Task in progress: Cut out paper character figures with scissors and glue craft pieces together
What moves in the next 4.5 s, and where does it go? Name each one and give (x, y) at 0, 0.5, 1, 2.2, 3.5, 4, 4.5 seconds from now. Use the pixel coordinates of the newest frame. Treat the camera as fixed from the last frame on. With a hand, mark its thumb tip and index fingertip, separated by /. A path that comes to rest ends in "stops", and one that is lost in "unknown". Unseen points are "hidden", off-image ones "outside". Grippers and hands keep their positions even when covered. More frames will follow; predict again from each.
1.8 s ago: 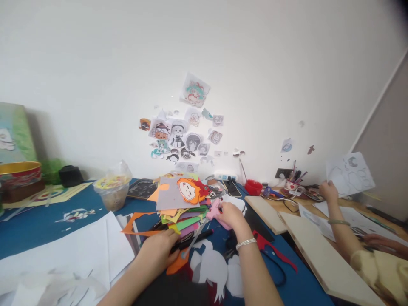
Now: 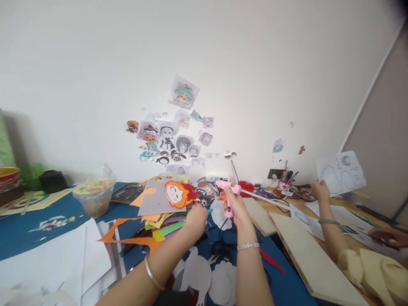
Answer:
pink hot glue gun: (228, 190) (232, 188) (222, 189) (204, 190) (180, 200) (172, 206) (175, 204)
white paper hair template: (197, 275) (197, 275) (197, 275) (190, 259) (169, 229) (162, 237) (144, 221)
left hand: (209, 218)/(206, 210) (208, 213)/(206, 203) outside/(169, 288) (180, 279)/(190, 255) (161, 225)/(158, 232) (158, 221)/(172, 218) (135, 210)/(151, 203)
right hand: (225, 189)/(222, 192) (226, 188)/(223, 191) (215, 189)/(213, 194) (201, 189)/(198, 196) (177, 210)/(178, 209) (168, 213)/(168, 209) (182, 204)/(175, 214)

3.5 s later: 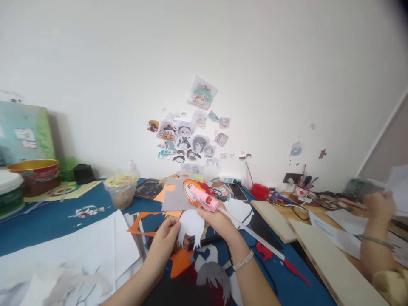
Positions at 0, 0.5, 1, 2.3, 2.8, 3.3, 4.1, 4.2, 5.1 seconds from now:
pink hot glue gun: (204, 198) (198, 204) (202, 202) (181, 222) (185, 219) (188, 216) (183, 219) (184, 219) (187, 214)
white paper hair template: (191, 225) (186, 232) (169, 215) (160, 209) (161, 210) stops
left hand: (185, 221)/(181, 227) (183, 216)/(195, 215) (162, 204)/(174, 199) (150, 198)/(164, 189) (151, 199)/(166, 191) (149, 199)/(165, 191) (151, 199)/(167, 193) (153, 200)/(169, 194) (154, 200)/(166, 192)
right hand: (200, 208)/(200, 206) (191, 209)/(190, 206) (206, 202)/(197, 211) (177, 226)/(177, 226) (180, 223)/(180, 224) (185, 215)/(188, 233) (181, 217)/(180, 231) (181, 217)/(182, 229) (184, 215)/(187, 221)

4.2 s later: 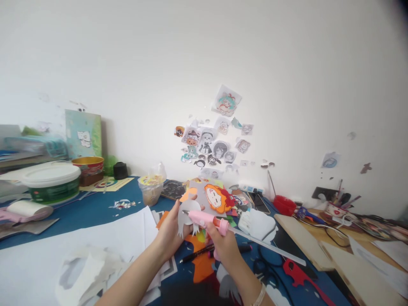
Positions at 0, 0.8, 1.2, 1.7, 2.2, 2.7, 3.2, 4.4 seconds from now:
pink hot glue gun: (210, 223) (212, 218) (212, 219) (217, 216) (219, 215) (247, 222) (244, 231) (246, 235)
white paper hair template: (189, 214) (187, 213) (186, 210) (188, 209) (191, 211) (194, 215) (204, 227) (227, 207)
left hand: (182, 200)/(195, 196) (182, 200)/(192, 194) (179, 199)/(187, 192) (178, 200)/(187, 193) (184, 201)/(191, 198) (187, 203)/(195, 205) (199, 210)/(205, 215) (189, 291)/(194, 280)
right hand: (208, 220)/(207, 232) (210, 218)/(211, 224) (209, 218)/(211, 226) (215, 216)/(215, 221) (216, 215)/(217, 222) (251, 228)/(254, 222) (244, 220)/(240, 220) (241, 213)/(242, 211)

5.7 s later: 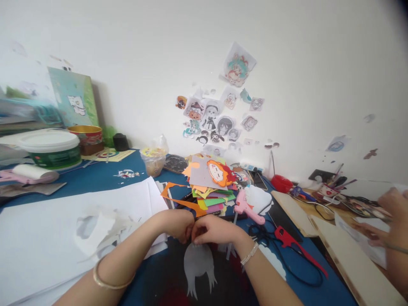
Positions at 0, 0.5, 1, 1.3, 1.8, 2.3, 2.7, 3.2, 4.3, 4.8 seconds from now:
white paper hair template: (198, 262) (194, 261) (193, 263) (192, 262) (192, 263) (203, 258) (203, 258) hidden (200, 263) (217, 192)
black paper sheet: (193, 274) (193, 274) (193, 274) (193, 274) (193, 274) (193, 274) (193, 274) (193, 274) (227, 272) (246, 204)
left hand: (184, 240)/(186, 247) (180, 234)/(184, 241) (179, 230)/(178, 237) (175, 227)/(176, 234) (175, 226)/(174, 231) (194, 282)/(207, 253) outside/(216, 267) outside/(216, 253) (187, 259)/(193, 245) (197, 188)/(201, 176)
right hand: (197, 241)/(197, 242) (187, 242)/(185, 246) (184, 242)/(182, 247) (180, 243)/(181, 250) (177, 245)/(178, 252) (201, 207)/(198, 212) (234, 184)/(230, 186) (244, 180)/(239, 183) (264, 237)/(252, 229) (267, 239)/(249, 229)

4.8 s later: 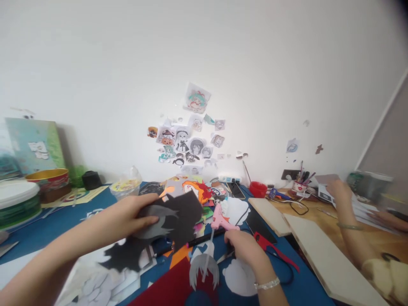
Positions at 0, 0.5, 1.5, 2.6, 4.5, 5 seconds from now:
white paper hair template: (156, 221) (167, 207) (147, 197) (168, 198) hidden (169, 198)
black paper sheet: (159, 228) (172, 199) (153, 187) (156, 198) hidden (153, 204)
black-handled scissors: (229, 251) (223, 239) (188, 208) (202, 204) (185, 215) (187, 213)
left hand: (157, 217)/(162, 204) (173, 203)/(170, 196) (153, 196)/(149, 189) (167, 204)/(172, 223) unknown
right hand: (242, 250)/(226, 245) (235, 243)/(216, 237) (181, 213)/(188, 198) (193, 206)/(195, 198) (173, 224)/(177, 215) (176, 221)/(178, 214)

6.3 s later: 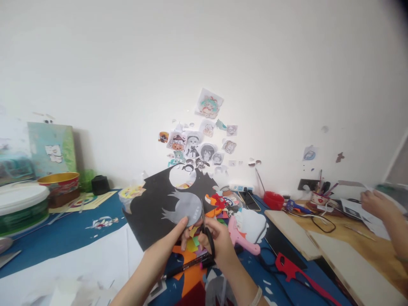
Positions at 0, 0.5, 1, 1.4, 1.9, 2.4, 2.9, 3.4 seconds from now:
white paper hair template: (187, 208) (186, 210) (186, 211) (186, 211) (180, 212) (182, 214) stops
left hand: (187, 218)/(182, 246) (186, 215)/(185, 241) (185, 215)/(182, 243) (185, 216)/(182, 243) (179, 217)/(178, 223) (182, 217)/(178, 223) (181, 218)/(180, 231) (182, 220)/(179, 234)
right hand: (195, 238)/(195, 230) (193, 239)/(193, 231) (194, 238)/(193, 231) (194, 238)/(193, 230) (188, 247)/(189, 233) (188, 245)/(188, 230) (189, 247)/(190, 233) (191, 246)/(189, 235)

